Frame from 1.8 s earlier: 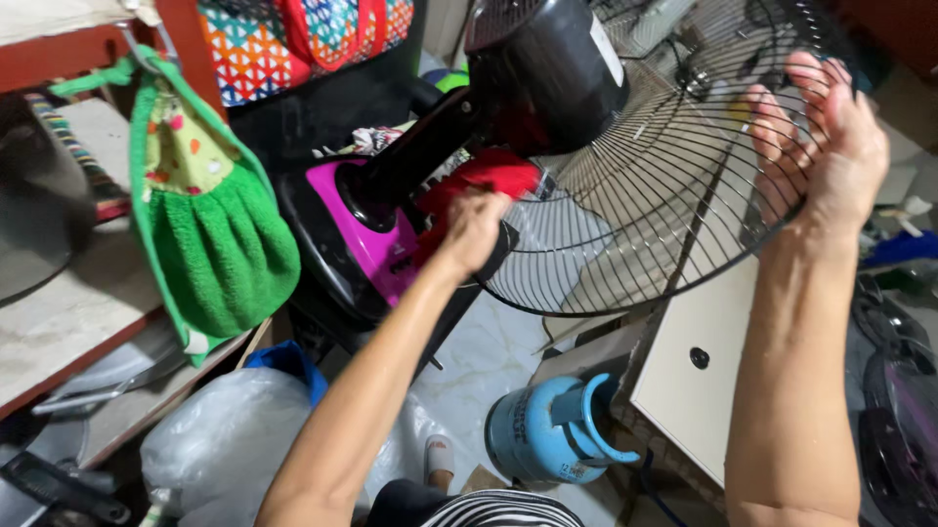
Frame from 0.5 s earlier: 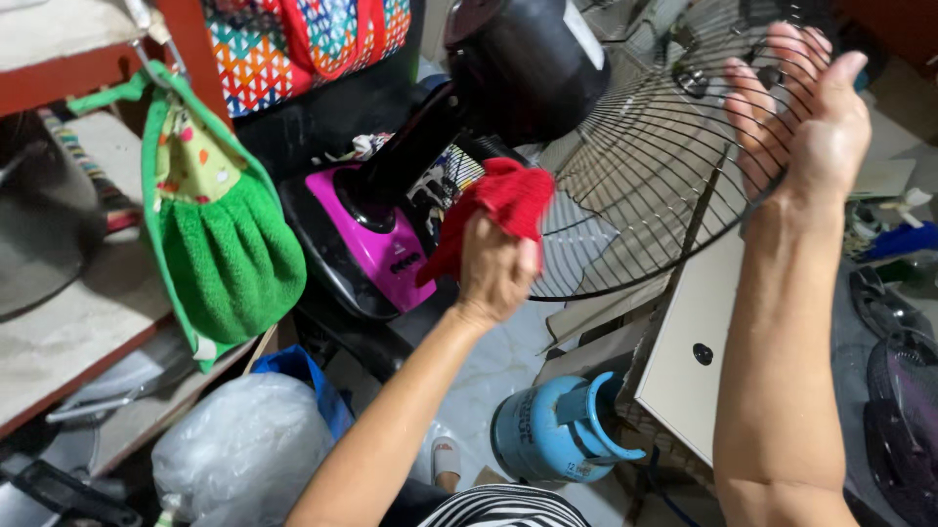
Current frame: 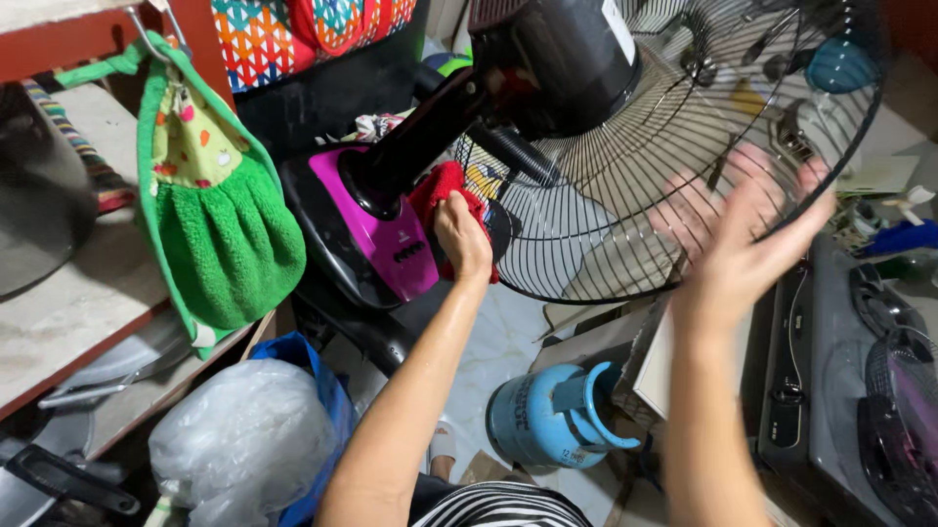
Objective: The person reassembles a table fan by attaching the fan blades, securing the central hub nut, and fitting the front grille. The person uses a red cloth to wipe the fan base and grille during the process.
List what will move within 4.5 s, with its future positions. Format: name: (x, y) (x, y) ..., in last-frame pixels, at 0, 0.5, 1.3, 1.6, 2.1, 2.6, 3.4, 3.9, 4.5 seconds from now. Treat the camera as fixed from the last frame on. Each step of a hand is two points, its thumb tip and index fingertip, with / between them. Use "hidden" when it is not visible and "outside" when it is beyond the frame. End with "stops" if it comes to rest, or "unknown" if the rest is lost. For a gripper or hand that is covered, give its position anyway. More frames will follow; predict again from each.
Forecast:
red cloth: (443, 202) (459, 183) (486, 147) (487, 147) (490, 162) (372, 241) (382, 244) (391, 250) (533, 199)
black and magenta table fan with rear grille: (528, 88) (551, 82) (538, 70) (530, 67) (539, 76) (538, 75) (517, 78) (533, 77) (557, 69)
left hand: (452, 190)/(467, 202) (492, 177)/(498, 190) (518, 136)/(524, 143) (493, 159)/(516, 154) (488, 138)/(524, 137) (412, 252)/(400, 254) (400, 271)/(382, 262) (378, 229)/(376, 230) (539, 177)/(539, 182)
right hand: (740, 194)/(810, 171) (634, 225)/(690, 207) (622, 246)/(667, 211) (621, 250)/(663, 213) (633, 242)/(671, 208) (637, 231)/(675, 204) (638, 200)/(671, 184) (648, 199)/(679, 187) (651, 217)/(687, 199)

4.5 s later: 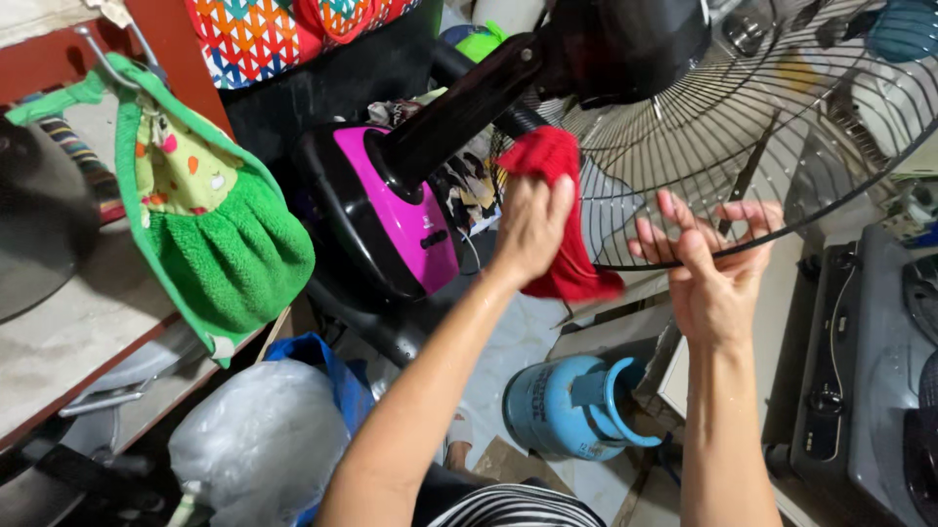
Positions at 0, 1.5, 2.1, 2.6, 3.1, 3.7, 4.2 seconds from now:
red cloth: (557, 205) (448, 105) (380, 198) (358, 280) (337, 265) (408, 276) (353, 289)
black and magenta table fan with rear grille: (586, 66) (572, 65) (514, 55) (494, 76) (517, 68) (500, 75) (512, 77)
left hand: (565, 182)/(564, 185) (501, 112)/(464, 77) (394, 207)/(365, 187) (344, 258)/(321, 260) (327, 212)/(309, 218) (450, 318)/(437, 280) (399, 307)/(406, 301)
right hand: (691, 231)/(732, 210) (673, 253)/(716, 229) (627, 229)/(665, 202) (617, 220)/(647, 209) (632, 228)/(656, 216) (626, 201)/(662, 191) (604, 207)/(635, 203)

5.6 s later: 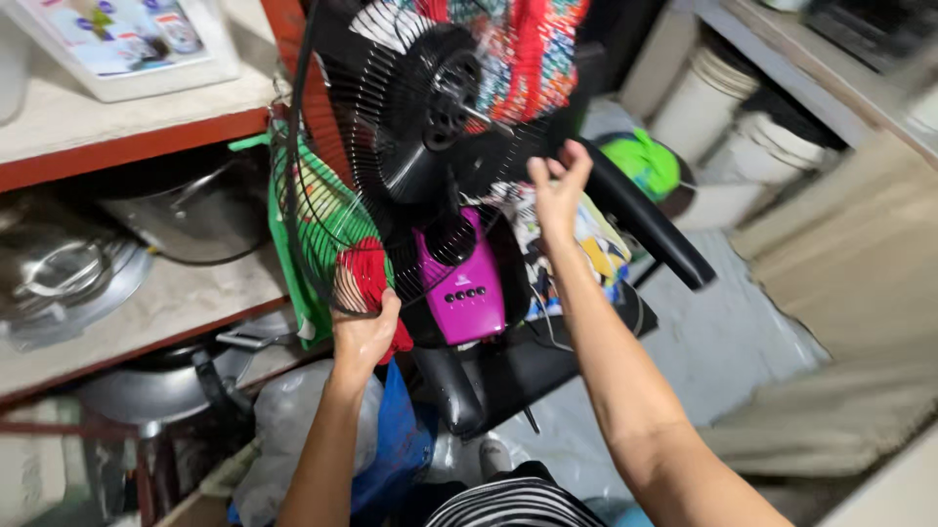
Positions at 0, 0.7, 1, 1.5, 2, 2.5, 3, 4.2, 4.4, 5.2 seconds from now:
red cloth: (369, 285) (364, 299) (372, 290) (358, 293) (369, 310) (404, 330) (495, 306) (533, 285) (583, 297) (799, 464)
left hand: (388, 292)/(359, 266) (382, 303)/(329, 283) (388, 281)/(339, 262) (367, 283)/(323, 271) (390, 295)/(377, 280) (418, 314)/(411, 301) (500, 309)/(501, 294) (411, 259)/(425, 252) (430, 272)/(435, 263) (675, 426)/(680, 427)
right hand: (537, 162)/(570, 144) (577, 58)/(558, 67) (579, 58)/(557, 69) (555, 118)/(578, 95) (447, 243)/(432, 214) (436, 244)/(436, 236) (506, 286)/(479, 289) (542, 301)/(541, 294) (593, 309)/(592, 288) (804, 464)/(825, 461)

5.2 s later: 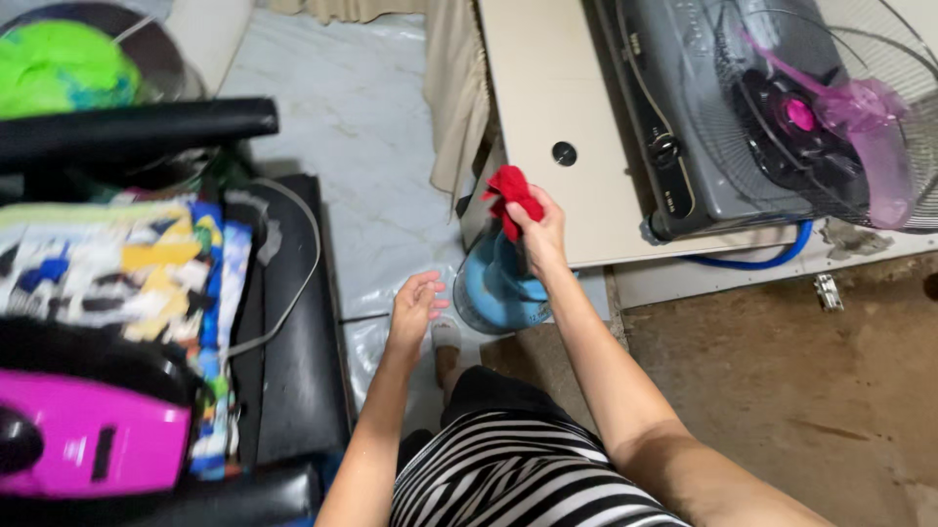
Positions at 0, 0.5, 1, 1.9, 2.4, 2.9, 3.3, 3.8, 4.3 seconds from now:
red cloth: (511, 198) (556, 199) (589, 144) (710, 138) (726, 153) (724, 129) (598, 121) stops
translucent pink fan blade: (862, 110) (862, 110) (862, 110) (862, 110) (862, 110) (862, 110) (862, 110) (862, 110) (937, 320)
left hand: (431, 285)/(437, 275) (519, 181)/(524, 178) (579, 100)/(569, 107) (715, 118)/(723, 120) (728, 150)/(739, 142) (715, 155)/(738, 147) (714, 155)/(716, 155) (691, 162)/(695, 161) (695, 157)/(701, 158)
right hand: (509, 206)/(516, 185) (541, 210)/(556, 183) (591, 126)/(601, 109) (710, 121)/(731, 117) (709, 130)/(738, 129) (738, 115)/(770, 110) (830, 83)/(834, 86) (870, 158)/(870, 192) (845, 223)/(873, 250)

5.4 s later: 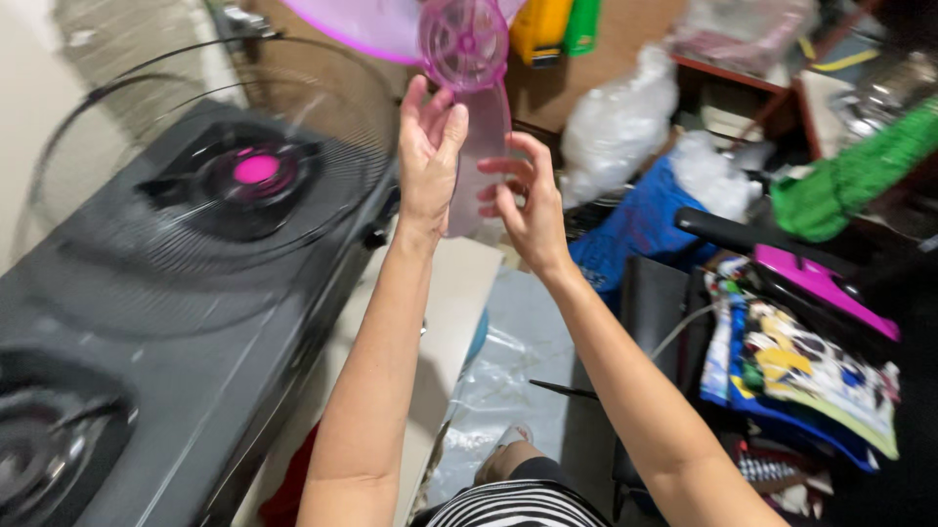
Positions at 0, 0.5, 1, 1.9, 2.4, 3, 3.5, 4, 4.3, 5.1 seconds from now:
translucent pink fan blade: (465, 41) (752, 101) (870, 198) (920, 163) outside outside outside outside outside outside
left hand: (457, 116)/(426, 81) (679, 154)/(666, 123) (782, 243)/(779, 226) (871, 199)/(916, 181) (935, 67)/outside outside outside stops
right hand: (498, 191)/(511, 139) (663, 239)/(691, 206) (809, 274)/(857, 252) (901, 196)/outside outside outside outside outside outside outside

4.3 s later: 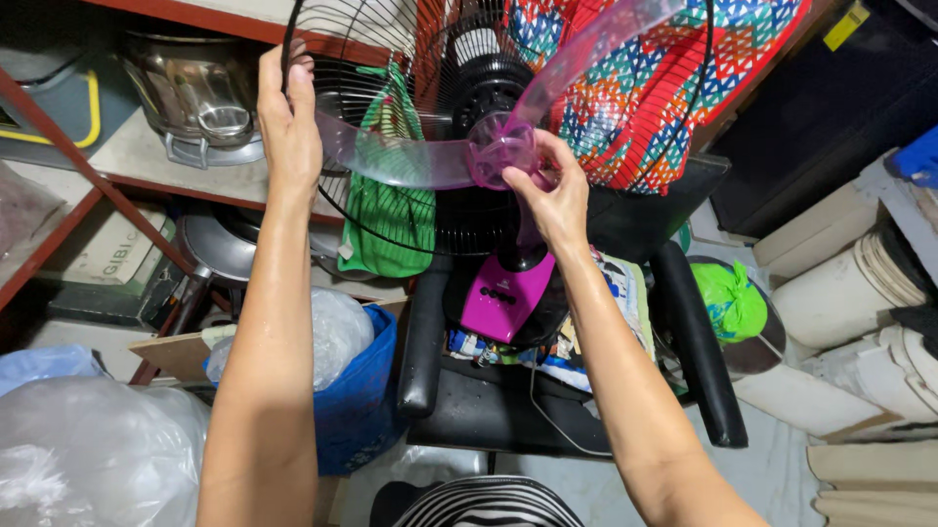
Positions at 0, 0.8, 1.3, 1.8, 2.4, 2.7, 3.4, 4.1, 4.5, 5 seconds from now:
left hand: (298, 66)/(298, 43) (300, 70)/(291, 42) (277, 63)/(298, 44) (276, 54)/(301, 38) (298, 68)/(294, 43) (300, 71)/(292, 43) (292, 69)/(268, 30) (450, 142)/(405, 72) (495, 183)/(475, 122) (510, 294)/(503, 240)
right hand: (506, 172)/(530, 131) (511, 162)/(545, 121) (482, 189)/(511, 125) (469, 184)/(528, 116) (474, 176)/(516, 106) (466, 174)/(525, 107) (486, 221)/(495, 195) (498, 217)/(523, 144) (542, 265)/(549, 232) (533, 325)/(531, 307)

